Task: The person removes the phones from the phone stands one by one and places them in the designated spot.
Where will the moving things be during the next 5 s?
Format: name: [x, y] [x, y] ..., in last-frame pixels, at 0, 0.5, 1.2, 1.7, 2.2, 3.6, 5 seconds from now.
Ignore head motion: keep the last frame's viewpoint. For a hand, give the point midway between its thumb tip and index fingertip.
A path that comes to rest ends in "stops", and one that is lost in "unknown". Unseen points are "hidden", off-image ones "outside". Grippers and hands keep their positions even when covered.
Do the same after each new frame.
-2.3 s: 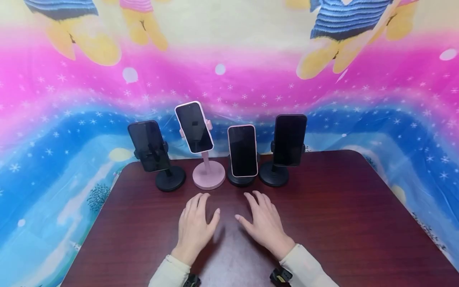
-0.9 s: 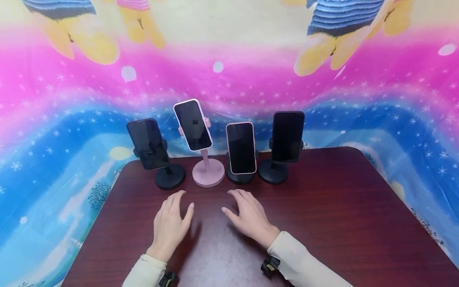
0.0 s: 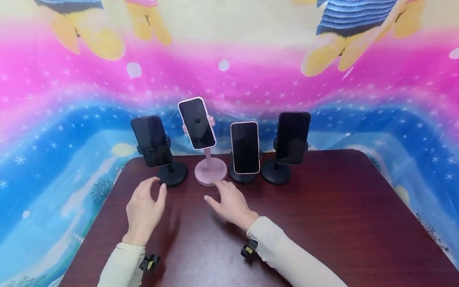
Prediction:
black smartphone: [151, 141] [151, 141] [151, 141] [151, 141] [151, 141] [160, 155] [196, 174]
black phone stand with round base: [171, 169] [171, 169] [171, 169] [171, 169] [171, 170] [173, 187] [202, 215]
left hand: [162, 182] [147, 171] [131, 159] [137, 149] [142, 143] [151, 156] [187, 178]
right hand: [210, 190] [201, 176] [185, 169] [176, 153] [167, 140] [174, 156] [208, 175]

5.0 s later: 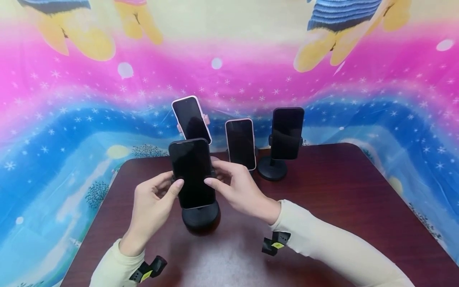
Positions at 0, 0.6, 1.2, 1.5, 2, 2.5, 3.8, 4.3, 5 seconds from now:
black smartphone: [192, 173] [217, 175] [233, 175] [238, 176] [240, 180] [238, 182] stops
black phone stand with round base: [200, 214] [219, 215] [230, 213] [233, 213] [234, 216] [233, 218] [232, 219] stops
left hand: [184, 177] [210, 178] [226, 179] [230, 179] [233, 183] stops
right hand: [205, 174] [230, 174] [247, 174] [250, 175] [252, 181] [251, 183] [248, 166] [235, 159] [234, 162]

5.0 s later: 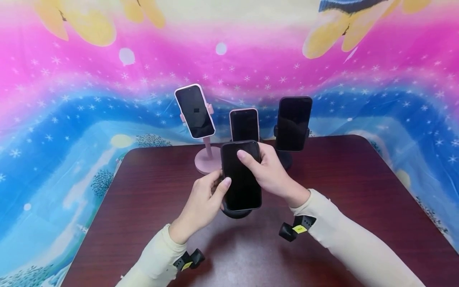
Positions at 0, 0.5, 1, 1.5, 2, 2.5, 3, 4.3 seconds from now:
right hand: [238, 153] [239, 154] [238, 153] [238, 152] [238, 152] [239, 152] [239, 151] [238, 143]

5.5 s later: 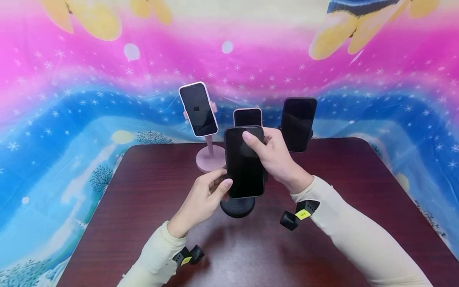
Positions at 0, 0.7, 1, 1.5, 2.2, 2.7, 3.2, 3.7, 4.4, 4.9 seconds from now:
black smartphone: [245, 162] [245, 157] [245, 155] [247, 144] [261, 132] [272, 133] [286, 140] [291, 150] [293, 158] [294, 160]
black phone stand with round base: [237, 203] [237, 199] [237, 197] [237, 194] stops
right hand: [243, 136] [243, 130] [243, 128] [251, 115] [267, 103] [279, 104] [291, 110] [294, 120] [295, 133] [296, 133]

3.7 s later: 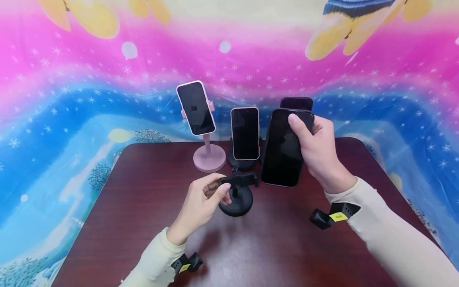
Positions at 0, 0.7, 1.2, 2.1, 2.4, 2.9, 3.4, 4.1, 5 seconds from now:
black smartphone: [287, 148] [289, 157] [290, 159] [293, 164] [293, 165] [294, 170] [296, 172] [301, 173] [311, 176]
black phone stand with round base: [235, 191] [236, 192] [237, 192] [224, 182] [216, 178] [207, 171] [197, 167] [186, 159] [177, 153]
left hand: [233, 186] [232, 185] [233, 180] [209, 165] [199, 160] [186, 153] [174, 146] [165, 137] [154, 128]
right hand: [290, 119] [291, 132] [292, 132] [296, 137] [295, 141] [295, 143] [297, 147] [303, 148] [313, 151]

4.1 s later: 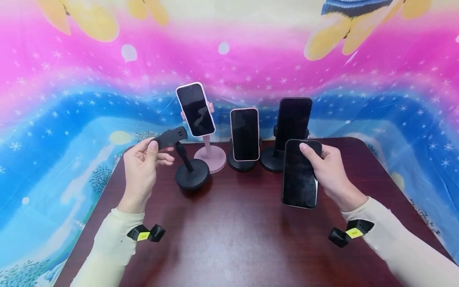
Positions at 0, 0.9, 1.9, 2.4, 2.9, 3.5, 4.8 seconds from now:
black smartphone: [301, 174] [311, 177] [319, 181] [321, 184] [326, 187] [332, 191] [355, 207]
black phone stand with round base: [186, 160] [176, 155] [172, 153] stops
left hand: [164, 139] [154, 130] [152, 128] [153, 127] [152, 129] stops
right hand: [302, 148] [313, 152] [319, 160] [323, 163] [326, 168] [333, 174] [355, 192]

